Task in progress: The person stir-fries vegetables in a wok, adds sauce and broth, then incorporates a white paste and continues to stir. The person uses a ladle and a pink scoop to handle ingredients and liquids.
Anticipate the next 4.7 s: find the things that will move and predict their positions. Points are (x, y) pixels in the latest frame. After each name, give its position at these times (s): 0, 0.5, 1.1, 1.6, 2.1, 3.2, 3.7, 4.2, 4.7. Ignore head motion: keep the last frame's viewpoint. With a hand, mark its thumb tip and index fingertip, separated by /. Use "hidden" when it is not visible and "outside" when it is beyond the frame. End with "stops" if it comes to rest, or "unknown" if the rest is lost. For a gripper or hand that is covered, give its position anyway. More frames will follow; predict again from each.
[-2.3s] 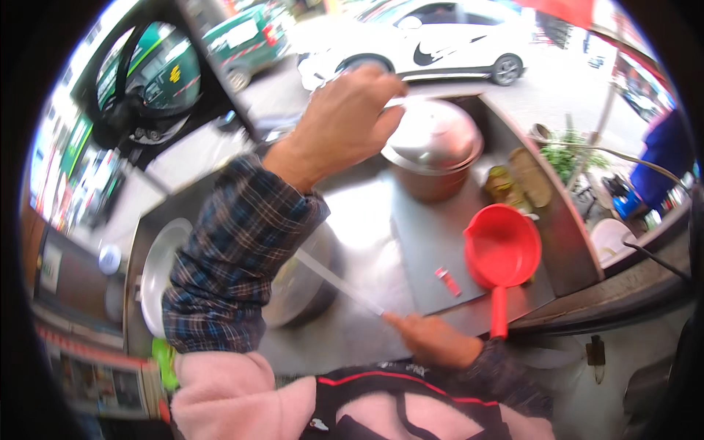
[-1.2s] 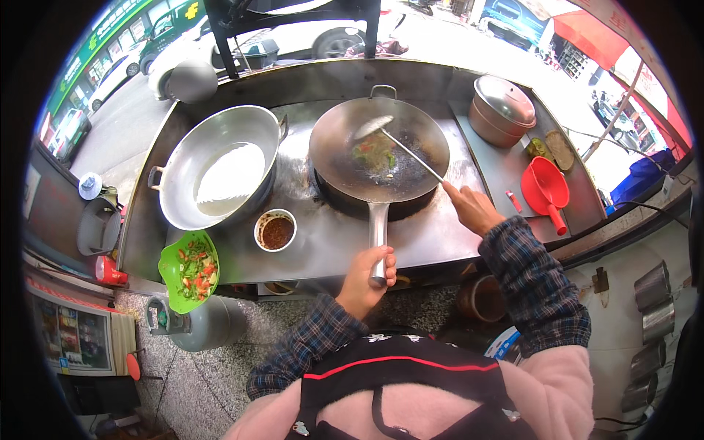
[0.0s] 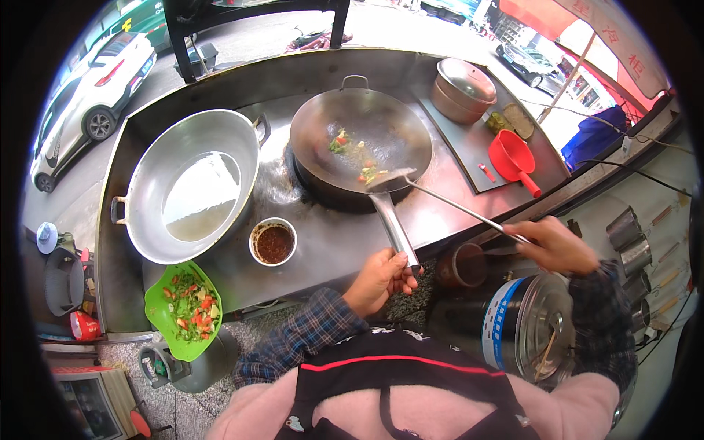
long-handled metal wok spatula: (442, 199) (411, 181) (414, 195) (383, 187) (381, 162) (429, 176) (414, 168) (401, 142) (460, 183)
left hand: (406, 253)/(413, 258) (399, 261)/(409, 265) (394, 260)/(403, 260) (383, 262)/(392, 264) (376, 263)/(382, 261) (383, 263)/(392, 264) (339, 278)/(345, 272) (340, 283)/(346, 276) (361, 279)/(369, 274)
right hand: (525, 248)/(510, 231) (435, 202)/(426, 197) (485, 237)/(473, 221) (451, 233)/(437, 220) (429, 202)/(417, 190) (486, 208)/(474, 195) (474, 203)/(463, 189) (445, 179)/(436, 164) (530, 230)/(518, 215)

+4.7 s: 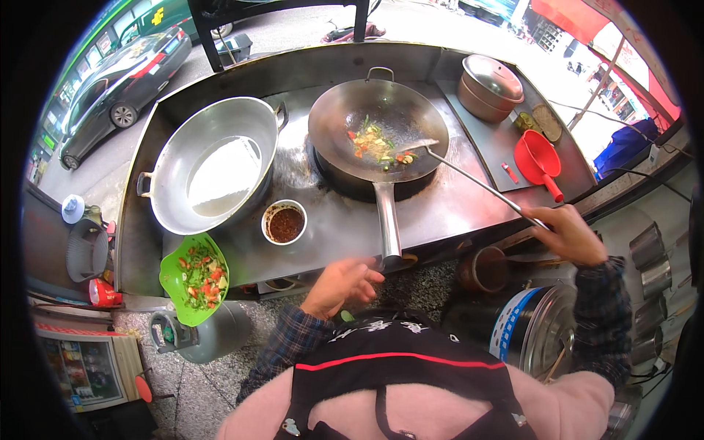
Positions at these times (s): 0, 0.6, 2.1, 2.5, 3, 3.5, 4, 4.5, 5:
long-handled metal wok spatula: (471, 177) (439, 163) (417, 184) (437, 164) (450, 166) (431, 162) (416, 170) (437, 158) (432, 183)
small white sauce bowl: (284, 222) (284, 222) (279, 230) (303, 179) (341, 138) (329, 111) (289, 121) (286, 140) (291, 147)
left hand: (363, 266)/(374, 262) (294, 288)/(300, 286) (273, 253)/(271, 229) (282, 197)/(294, 170) (330, 140)/(335, 130) (321, 114)/(322, 102) (277, 130)/(279, 113) (275, 153)/(273, 130) (281, 160)/(277, 136)
right hand: (541, 232)/(531, 215) (467, 203)/(462, 191) (457, 230)/(449, 215) (476, 232)/(470, 214) (482, 232)/(476, 213) (451, 205)/(444, 196) (466, 212)/(456, 193) (483, 203)/(471, 192) (493, 224)/(478, 214)

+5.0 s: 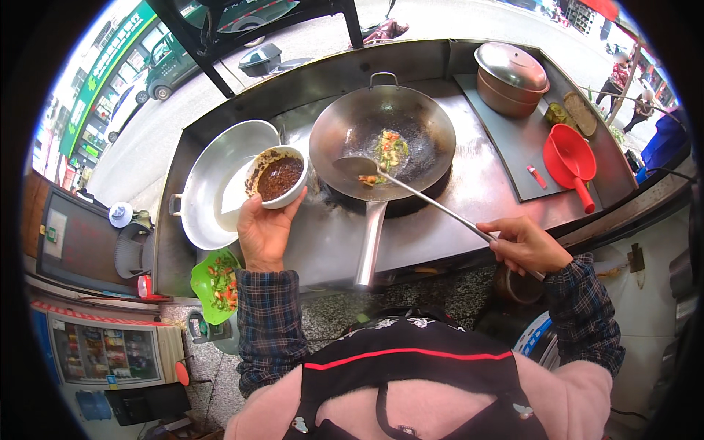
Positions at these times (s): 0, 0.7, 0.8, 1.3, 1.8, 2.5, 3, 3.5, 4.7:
long-handled metal wok spatula: (427, 200) (440, 164) (437, 168) (454, 172) (480, 175) (457, 176) (451, 184) (454, 192) (429, 167)
small white sauce bowl: (276, 177) (290, 175) (291, 174) (325, 161) (350, 120) (334, 120) (309, 111) (294, 117) (295, 159)
left hand: (258, 196)/(264, 168) (272, 196)/(278, 166) (273, 195)/(278, 165) (311, 170)/(316, 153) (358, 124)/(349, 117) (319, 122)/(320, 122) (289, 108)/(309, 103) (270, 118)/(290, 113) (266, 164)/(283, 155)
right hand: (495, 246)/(481, 233) (463, 204)/(457, 195) (459, 206)/(453, 195) (487, 226)/(478, 211) (505, 249)/(498, 229) (491, 244)/(485, 226) (481, 259)/(472, 236) (476, 261)/(467, 239) (471, 209)/(476, 204)

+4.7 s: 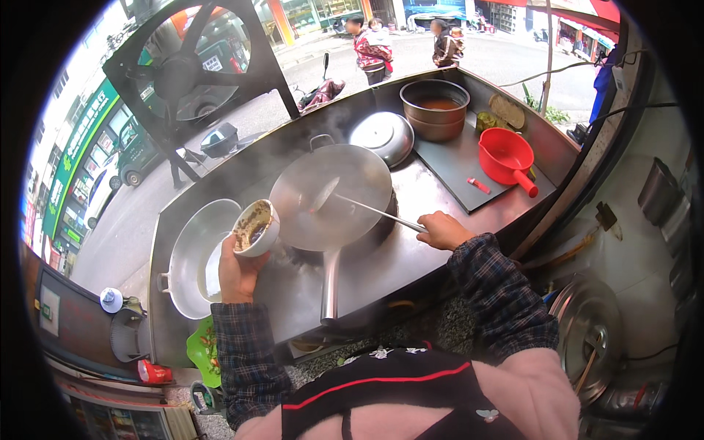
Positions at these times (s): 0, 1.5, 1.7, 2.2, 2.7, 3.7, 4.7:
small white sauce bowl: (255, 228) (226, 246) (220, 264) (233, 283) (244, 252) (349, 281) (429, 332)
left hand: (231, 235)/(245, 226) (213, 249)/(222, 239) (207, 266)/(215, 256) (214, 287)/(223, 279) (226, 265)/(232, 256) (311, 292)/(324, 267) (403, 328)/(422, 312)
right hand: (421, 236)/(426, 230) (392, 142)/(389, 139) (380, 138)/(374, 135) (376, 145)/(373, 144) (449, 156)/(446, 147) (441, 379)/(441, 372) (451, 402)/(453, 394)

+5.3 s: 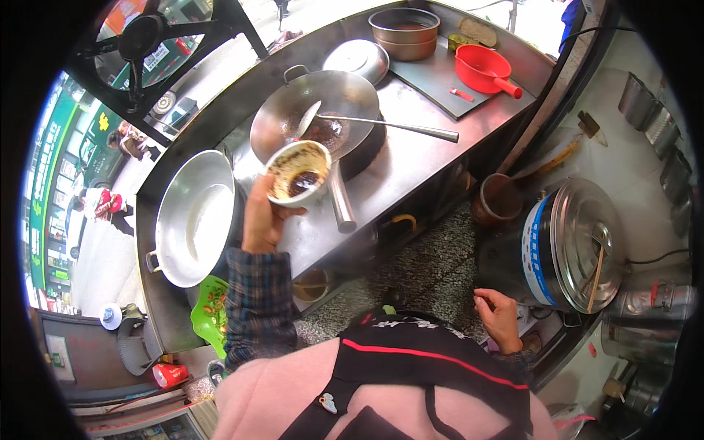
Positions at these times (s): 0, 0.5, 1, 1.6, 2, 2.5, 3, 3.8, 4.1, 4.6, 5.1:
small white sauce bowl: (298, 174) (277, 102) (279, 81) (287, 124) (275, 138) (261, 178) (297, 226) (267, 247) (276, 267) (269, 269) (273, 256)
red plastic water scoop: (483, 68) (483, 68) (483, 68) (483, 68) (483, 68) (483, 68) (483, 68) (483, 68) (483, 71) (474, 43) (452, 42)
left hand: (269, 175)/(290, 167) (266, 102)/(257, 89) (266, 81)/(254, 61) (272, 122)/(264, 117) (260, 144)/(264, 139) (243, 183)/(252, 172) (280, 232)/(287, 220) (245, 262)/(250, 246) (256, 286)/(259, 268) (250, 284)/(255, 270) (258, 272)/(260, 258)
right hand: (478, 300)/(477, 293) (483, 295)/(482, 287) (481, 284)/(480, 278) (482, 283)/(481, 278) (474, 289)/(472, 285) (458, 251)/(454, 243) (458, 207)/(454, 195) (524, 94)/(518, 94) (510, 91)/(502, 92) (505, 82)/(497, 75) (502, 89)/(495, 78)

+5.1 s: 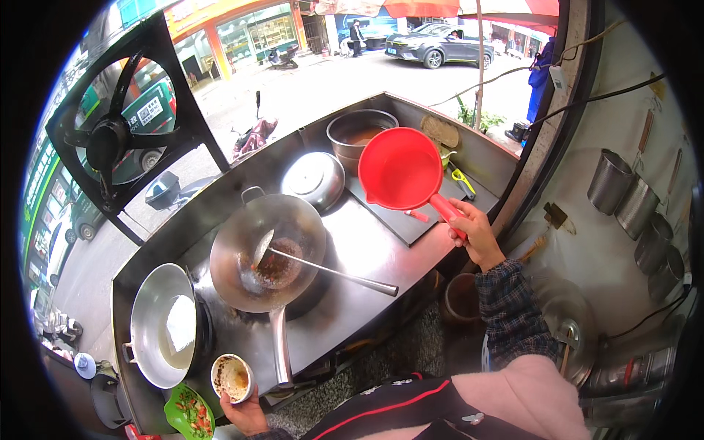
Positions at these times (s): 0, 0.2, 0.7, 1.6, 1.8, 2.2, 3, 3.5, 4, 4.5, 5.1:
small white sauce bowl: (232, 378) (231, 379) (234, 389) (222, 368) (236, 359) (445, 399) (590, 366) outside outside stops
red plastic water scoop: (400, 168) (406, 179) (430, 180) (418, 173) stops
deep steel dipper ladle: hidden hidden hidden hidden hidden hidden (626, 426) (627, 419) (632, 410) hidden hidden
left hand: (219, 392)/(222, 377) (220, 394)/(224, 378) (226, 406)/(226, 390) (207, 382)/(214, 363) (221, 360)/(233, 339) (396, 372)/(417, 344) (567, 339)/(567, 333) outside outside/(542, 439) unknown
right hand: (452, 218)/(448, 200) (453, 220)/(451, 207) (458, 196)/(453, 196) (481, 355)/(470, 345) (442, 399)/(442, 389) outside outside (614, 433)/outside (622, 424)/(621, 425) unknown

